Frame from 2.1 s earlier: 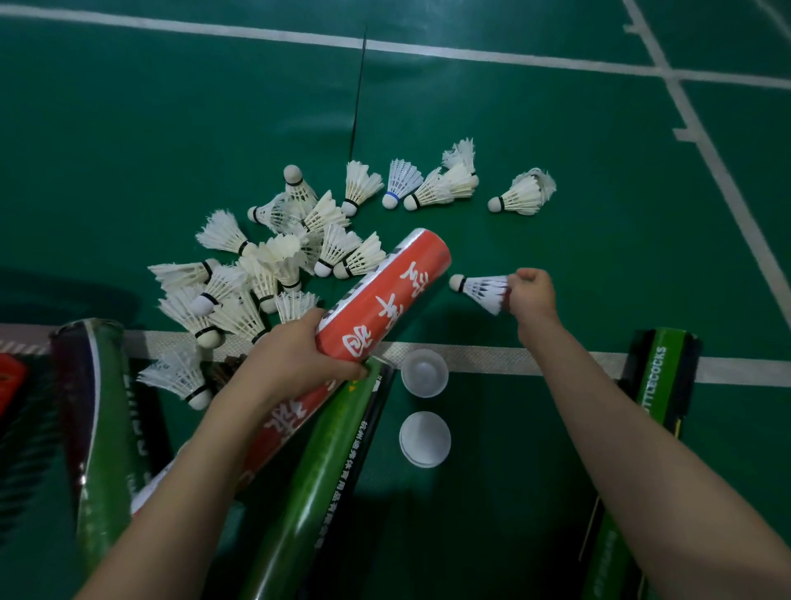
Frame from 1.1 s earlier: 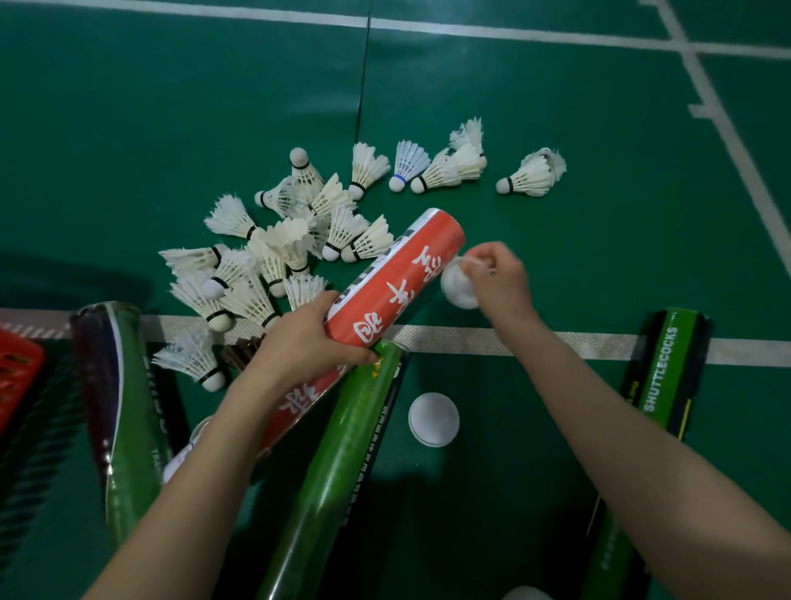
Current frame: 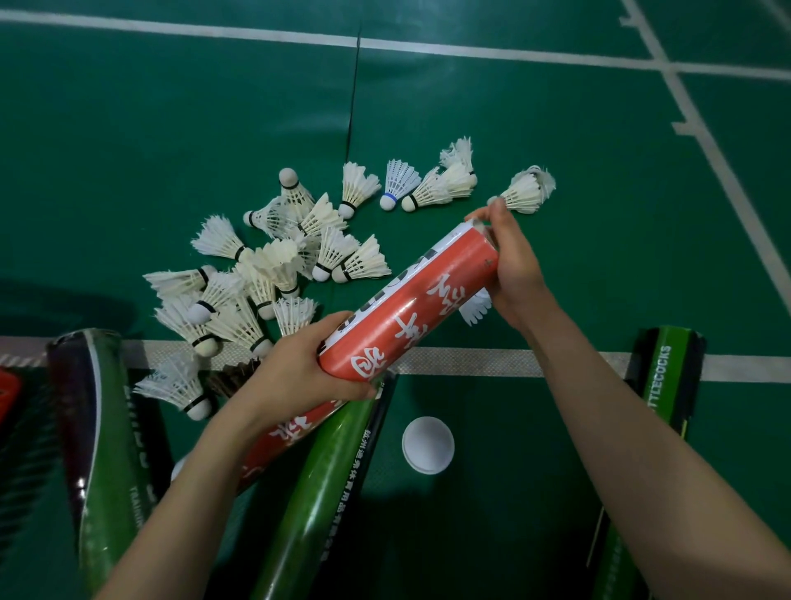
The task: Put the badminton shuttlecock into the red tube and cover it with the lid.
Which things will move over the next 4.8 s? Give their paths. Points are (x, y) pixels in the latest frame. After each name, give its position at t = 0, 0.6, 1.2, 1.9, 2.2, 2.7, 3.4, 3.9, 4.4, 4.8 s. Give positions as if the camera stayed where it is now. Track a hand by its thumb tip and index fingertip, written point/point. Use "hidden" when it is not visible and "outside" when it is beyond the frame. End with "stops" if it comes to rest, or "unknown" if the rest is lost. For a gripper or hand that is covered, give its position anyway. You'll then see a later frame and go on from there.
red shuttlecock tube: (349, 351) (354, 348) (342, 353) (332, 349) (381, 307) (451, 257) (443, 268) (447, 294) (394, 392) (374, 424)
translucent plastic lid: (487, 230) (514, 243) (508, 251) hidden hidden hidden hidden hidden hidden hidden
glossy green tube: (319, 495) (319, 495) (319, 495) (319, 495) (319, 495) (319, 495) (319, 495) (319, 495) (282, 519) (278, 525)
left hand: (374, 393)/(365, 314) (378, 391)/(367, 307) (365, 391)/(357, 302) (375, 386)/(356, 299) (426, 347)/(386, 269) (388, 358)/(358, 287) (421, 332)/(359, 242) (392, 351)/(393, 334) (347, 367)/(323, 346) (354, 391)/(317, 316)
right hand: (490, 199)/(468, 227) (508, 215)/(470, 209) (486, 207)/(442, 218) (485, 203)/(455, 220) (404, 234)/(399, 251) (465, 202)/(470, 231) (444, 235)/(452, 253) (422, 273)/(466, 272) (375, 356)/(422, 345) (377, 340)/(410, 301)

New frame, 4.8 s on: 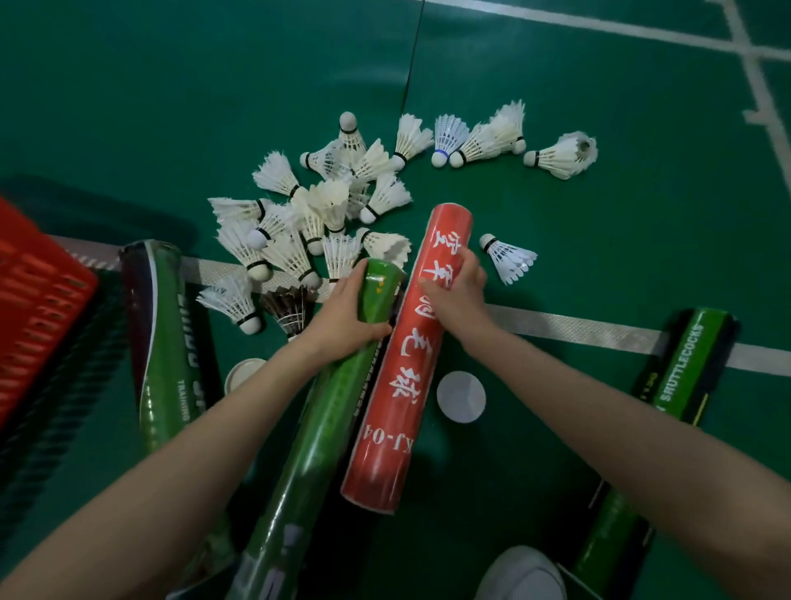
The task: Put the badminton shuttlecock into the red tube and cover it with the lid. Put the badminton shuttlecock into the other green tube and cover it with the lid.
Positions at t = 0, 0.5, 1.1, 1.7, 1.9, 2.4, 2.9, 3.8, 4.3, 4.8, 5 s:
red shuttlecock tube: (413, 353) (416, 398) stops
green and dark training tube: (169, 384) (169, 384) (169, 384) (148, 394) (136, 403) (136, 391) (208, 326) (212, 312) (182, 329) (160, 347) (142, 345)
glossy green tube: (319, 427) (317, 434) (328, 413) stops
white feather shuttlecock: (386, 246) (386, 246) (374, 239) (323, 199) (315, 196) (331, 196) (414, 181) hidden hidden hidden hidden
white feather shuttlecock: (331, 203) (331, 203) (331, 203) (331, 203) (331, 203) (331, 203) (331, 203) (385, 232) (366, 237) (313, 248) hidden
left hand: (395, 325)/(367, 254) (404, 312)/(375, 258) (357, 267)/(355, 263) (245, 323)/(201, 289) (198, 337)/(160, 294) (198, 308)/(118, 247) (304, 317)/(311, 235) (295, 313)/(312, 240) (287, 326)/(281, 245) (273, 335)/(265, 251) (250, 334)/(238, 248)
right hand: (420, 283)/(454, 252) (435, 242)/(454, 226) (376, 243)/(385, 232) (330, 220)/(331, 210) (324, 219)/(328, 214) (346, 204)/(349, 201) (432, 173)/(432, 183) (400, 208)/(394, 214) (374, 228)/(381, 223) (330, 229)/(304, 241) (336, 244)/(340, 240)

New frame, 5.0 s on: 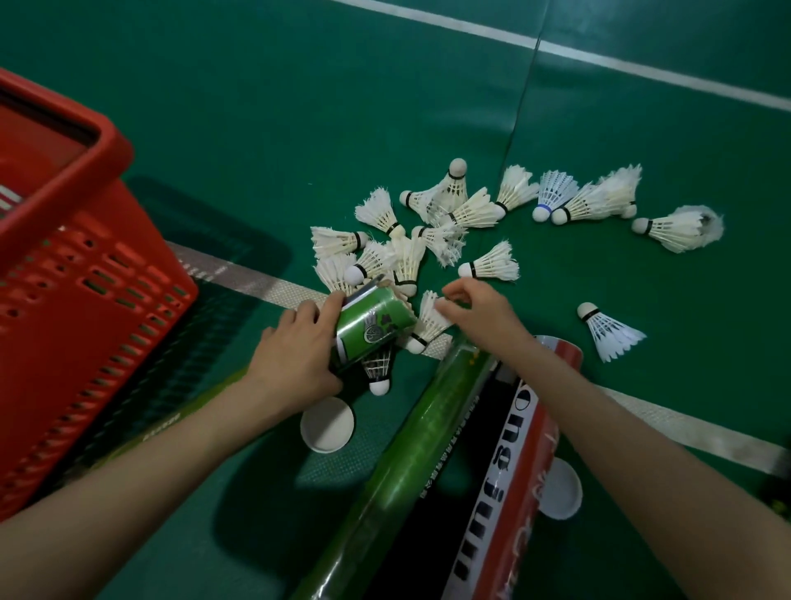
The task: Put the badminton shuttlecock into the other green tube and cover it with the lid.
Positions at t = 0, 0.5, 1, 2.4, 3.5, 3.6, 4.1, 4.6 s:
green and dark training tube: (257, 386) (259, 396) (243, 383) (270, 417) (253, 404) (252, 402) (278, 400) (237, 402)
white feather shuttlecock: (429, 322) (435, 294) hidden hidden hidden hidden hidden hidden
white feather shuttlecock: (408, 262) (408, 262) (408, 262) (432, 295) hidden hidden hidden hidden
white feather shuttlecock: (372, 262) (372, 262) (372, 262) (372, 262) (427, 256) (442, 257) (409, 280) hidden
left hand: (342, 376)/(344, 287) (351, 382)/(354, 292) (344, 362)/(333, 277) (362, 387)/(361, 292) (334, 366)/(317, 281) (344, 365)/(330, 277) (357, 374)/(352, 277) (325, 361)/(302, 269)
right hand: (437, 294)/(439, 289) (451, 274)/(449, 257) (418, 252)/(415, 246) (449, 289)/(432, 275) (435, 246)/(436, 232) (453, 248)/(457, 232) (416, 272)/(408, 254) (389, 304)/(390, 260)

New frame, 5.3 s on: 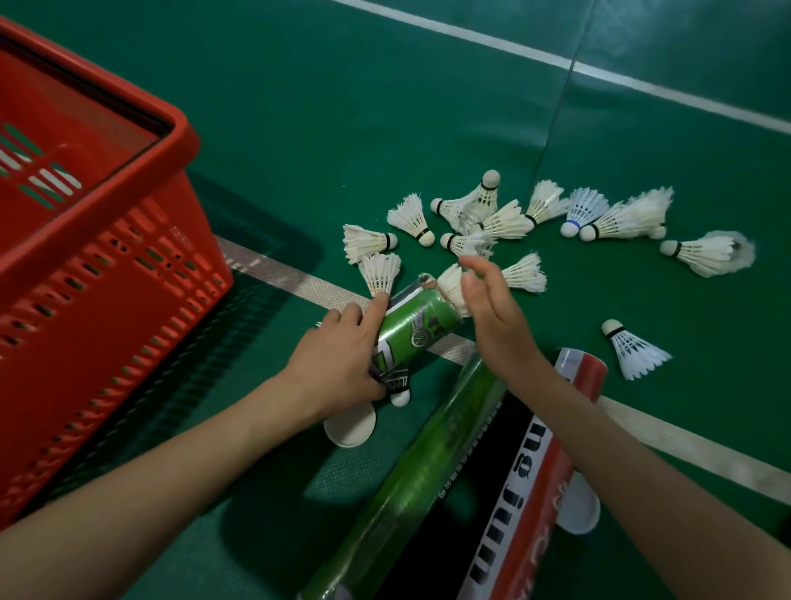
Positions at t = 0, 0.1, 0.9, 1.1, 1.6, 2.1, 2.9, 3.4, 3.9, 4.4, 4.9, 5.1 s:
green and dark training tube: (309, 398) (308, 398) (270, 428) (276, 434) (297, 419) (280, 408) (277, 422) (308, 417) (248, 414) (218, 434) (303, 406) (320, 406)
black feather shuttlecock: (397, 385) (397, 385) (408, 364) (450, 315) (424, 293) hidden hidden hidden hidden hidden hidden hidden
white feather shuttlecock: (379, 273) (379, 273) (379, 273) (379, 273) (379, 273) (379, 273) (440, 274) (431, 290) hidden hidden hidden hidden
white feather shuttlecock: (349, 352) (349, 352) (349, 352) (349, 352) (349, 352) (349, 352) (349, 352) (349, 352) (349, 352) (350, 352) (468, 289) (463, 294)
left hand: (387, 380)/(387, 282) (389, 379)/(387, 282) (344, 380)/(327, 292) (363, 393)/(342, 299) (374, 392)/(368, 293) (349, 369)/(334, 278) (360, 380)/(347, 290) (381, 394)/(376, 292) (322, 369)/(301, 279) (304, 374)/(276, 285) (371, 386)/(367, 292) (387, 390)/(387, 291)
right hand: (463, 271)/(451, 259) (443, 281)/(431, 259) (407, 356)/(411, 331) (448, 307)/(449, 293) (443, 265)/(431, 254) (410, 261)/(386, 269) (459, 260)/(460, 246) (446, 286)/(437, 269) (394, 306)/(391, 284) (367, 342)/(382, 341) (471, 277)/(480, 287) (456, 282)/(453, 269)

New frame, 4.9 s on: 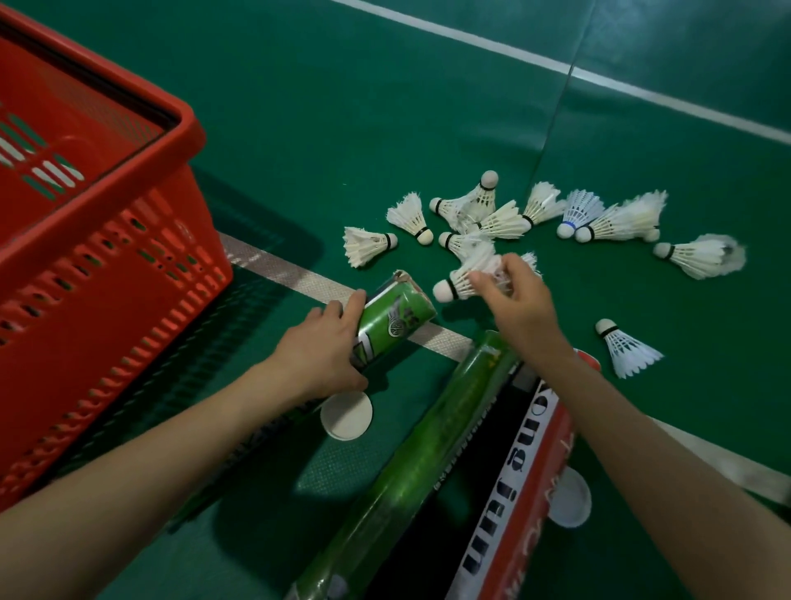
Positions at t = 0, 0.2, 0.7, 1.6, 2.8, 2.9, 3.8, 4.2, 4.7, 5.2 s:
green and dark training tube: (303, 398) (320, 398) (324, 381) (294, 374) (352, 388) (338, 380) (337, 396) (342, 389) (338, 381) (343, 371)
white feather shuttlecock: (467, 246) (467, 246) (467, 246) (467, 246) (467, 246) (467, 246) (478, 286) (478, 283) hidden hidden
left hand: (370, 380)/(367, 288) (386, 384)/(387, 286) (395, 357)/(392, 269) (361, 335)/(347, 263) (422, 370)/(419, 287) (412, 355)/(405, 273) (412, 381)/(416, 289) (416, 382)/(422, 282) (412, 354)/(411, 269) (414, 343)/(404, 264)
right hand: (470, 274)/(478, 283) (455, 278)/(452, 266) (456, 247)/(436, 248) (415, 219)/(421, 214) (476, 253)/(470, 248) (472, 255)/(468, 252) (484, 273)/(485, 246) (504, 257)/(489, 233) (483, 252)/(482, 241) (496, 226)/(495, 218)

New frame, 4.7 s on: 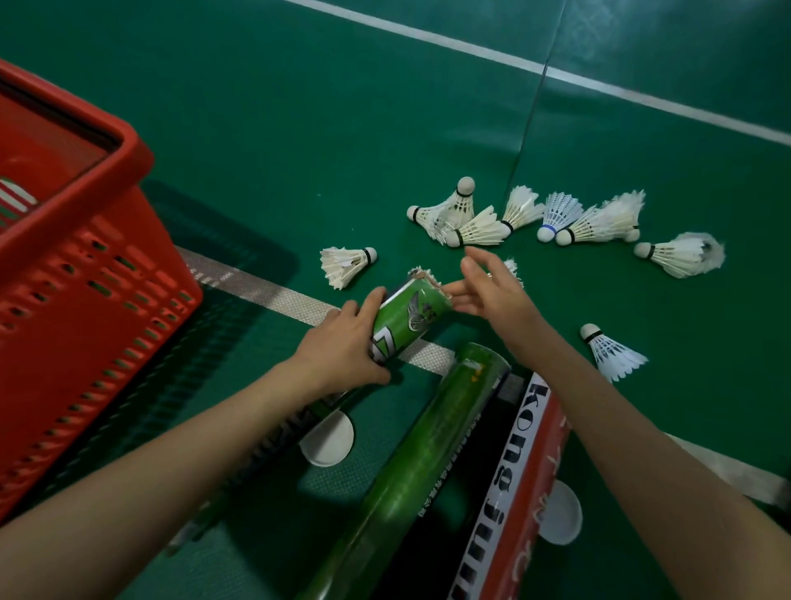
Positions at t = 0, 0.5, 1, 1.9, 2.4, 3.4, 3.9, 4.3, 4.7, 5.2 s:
green and dark training tube: (315, 406) (321, 394) (329, 394) (330, 408) (314, 392) (338, 401) (345, 400) (320, 361) (335, 350) (334, 363)
white feather shuttlecock: (480, 230) (471, 228) (476, 272) hidden hidden hidden hidden hidden hidden hidden
white feather shuttlecock: (431, 219) (431, 219) (431, 219) (431, 219) (431, 219) (479, 294) (478, 279) hidden hidden hidden
left hand: (392, 372)/(387, 284) (395, 360)/(381, 278) (399, 371)/(391, 280) (415, 392)/(413, 282) (390, 352)/(370, 264) (414, 391)/(413, 288) (431, 387)/(434, 286) (410, 360)/(415, 266) (405, 312)/(385, 228) (405, 323)/(389, 243)
right hand: (459, 265)/(458, 252) (474, 234)/(473, 225) (489, 262)/(489, 240) (492, 265)/(445, 256) (440, 244)/(437, 238) (473, 276)/(458, 269) (495, 254)/(452, 244) (450, 258)/(431, 240) (455, 212)/(454, 180) (482, 234)/(474, 207)

